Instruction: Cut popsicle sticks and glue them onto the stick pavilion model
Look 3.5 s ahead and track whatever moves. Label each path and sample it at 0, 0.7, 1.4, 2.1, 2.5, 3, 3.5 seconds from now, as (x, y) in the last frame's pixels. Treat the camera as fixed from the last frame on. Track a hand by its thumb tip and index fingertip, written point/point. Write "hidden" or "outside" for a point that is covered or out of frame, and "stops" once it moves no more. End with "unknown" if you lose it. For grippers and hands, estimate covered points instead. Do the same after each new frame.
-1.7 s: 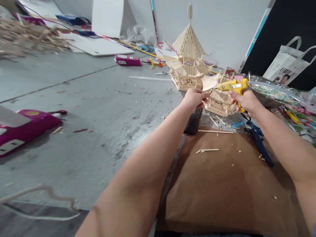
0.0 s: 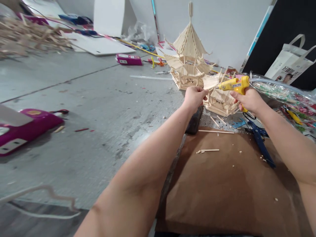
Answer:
yellow hot glue gun: (238, 85) (238, 85) (236, 85) (236, 85) (237, 85) (237, 86) (262, 90)
left hand: (208, 91)/(206, 96) (209, 93)/(208, 100) (209, 94)/(209, 98) (210, 94)/(210, 97) (210, 94)/(210, 98) (210, 94)/(210, 97) (201, 92)/(203, 98)
right hand: (229, 92)/(231, 93) (230, 92)/(232, 94) (227, 93)/(229, 95) (227, 93)/(231, 96) (227, 94)/(231, 96) (227, 94)/(230, 96) (254, 94)/(251, 97)

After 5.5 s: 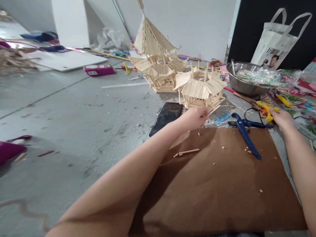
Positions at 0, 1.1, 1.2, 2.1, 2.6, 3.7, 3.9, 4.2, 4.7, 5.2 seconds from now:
blue cutting pliers: (244, 130) (244, 130) (244, 130) (244, 130) (244, 130) (244, 130) (244, 130) (245, 127) (258, 104) (265, 102)
long wooden stick: (211, 113) (171, 111) (171, 111) (172, 109) (173, 109) (173, 110) (173, 111) (173, 111) (182, 113) (219, 122)
left hand: (207, 119)/(208, 118) (179, 105)/(182, 106) (179, 105)/(181, 107) (179, 105)/(180, 105) (181, 105)/(183, 97) (179, 104)/(182, 97) (179, 104)/(182, 97) (178, 104)/(182, 97) (191, 101)/(195, 90) (225, 119)/(226, 111)
right hand: (268, 110)/(272, 115) (240, 126)/(245, 128) (240, 126)/(245, 128) (240, 127)/(245, 127) (240, 127)/(245, 128) (238, 132)/(251, 134) (239, 133)/(250, 134) (242, 129)/(251, 133) (263, 110)/(261, 113) (266, 118)/(261, 115)

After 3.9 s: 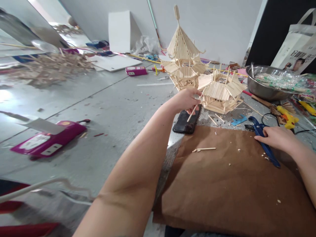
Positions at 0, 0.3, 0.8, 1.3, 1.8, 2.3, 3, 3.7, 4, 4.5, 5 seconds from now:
blue cutting pliers: (261, 134) (263, 131) (282, 108) (293, 107) (282, 110) (278, 115) (256, 122) (254, 122) (253, 123) (251, 123) (249, 124)
long wooden stick: (195, 109) (195, 109) (205, 111) (238, 123) (237, 126) (235, 114) (240, 119) stops
left hand: (201, 103)/(203, 97) (199, 103)/(203, 97) (214, 101)/(217, 91) (244, 121)/(245, 113) (241, 124)/(242, 115) (237, 116)/(239, 107) (241, 122)/(244, 116) (239, 123)/(243, 121) (239, 123)/(243, 121) (240, 120)/(241, 123) (243, 120)/(240, 126)
right hand: (255, 136)/(267, 140) (258, 133)/(268, 138) (287, 115)/(283, 118) (291, 123)/(285, 120) (273, 126)/(271, 121) (267, 126)/(266, 112) (257, 134)/(252, 119) (257, 134)/(252, 123) (257, 135)/(251, 123) (254, 135)/(251, 127) (253, 136)/(249, 125)

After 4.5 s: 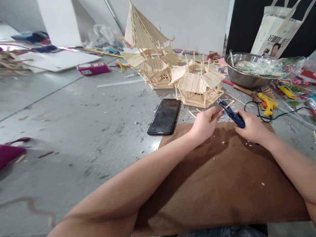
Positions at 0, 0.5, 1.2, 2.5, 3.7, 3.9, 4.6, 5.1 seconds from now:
blue cutting pliers: (233, 115) (231, 115) (230, 116) (231, 116) (233, 137) stops
long wooden stick: (221, 113) (220, 112) (217, 113) (218, 113) (213, 120) (209, 120) (198, 123) (198, 123)
short wooden stick piece: hidden hidden hidden hidden (249, 120) (246, 119) (231, 116) (231, 120)
left hand: (220, 113)/(223, 116) (222, 112)/(221, 120) (220, 112)/(222, 116) (225, 112)/(220, 121) (209, 119)/(207, 121) (212, 117)/(213, 116) (233, 123)/(232, 129) (231, 128)/(229, 134)
right hand: (237, 126)/(233, 118) (235, 128)/(231, 117) (233, 128)/(230, 118) (235, 130)/(230, 119) (252, 118)/(253, 119) (249, 116)/(250, 119) (232, 116)/(234, 118) (231, 119)/(231, 120)

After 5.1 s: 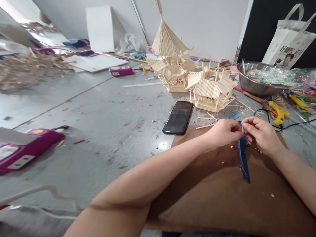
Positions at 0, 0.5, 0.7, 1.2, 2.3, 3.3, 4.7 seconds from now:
short wooden stick piece: (242, 126) (242, 126) (233, 113) (191, 90) (193, 89) stops
left hand: (242, 134)/(239, 139) (246, 128)/(240, 133) (232, 117)/(228, 120) (193, 91)/(191, 97) (193, 88)/(191, 94) stops
right hand: (243, 124)/(242, 125) (245, 122)/(246, 124) (248, 121)/(248, 121) (240, 127)/(240, 128) (237, 129)/(237, 130) (275, 112)/(276, 113) (283, 115)/(287, 117)

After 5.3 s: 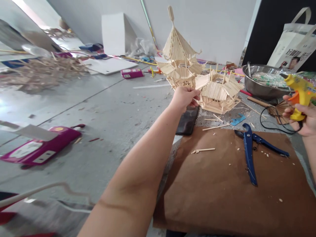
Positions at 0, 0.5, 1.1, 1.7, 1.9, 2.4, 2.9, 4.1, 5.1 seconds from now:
yellow hot glue gun: (300, 92) (237, 80) (217, 85) (215, 84) (216, 84) (217, 84) (215, 85) (220, 85) (217, 86)
right hand: (293, 106)/(292, 100) (238, 95)/(237, 90) (216, 96)/(220, 97) (214, 95)/(217, 96) (214, 95)/(217, 96) (214, 95)/(216, 95) (213, 97)/(216, 97) (219, 96)/(223, 98) (213, 97)/(219, 99)

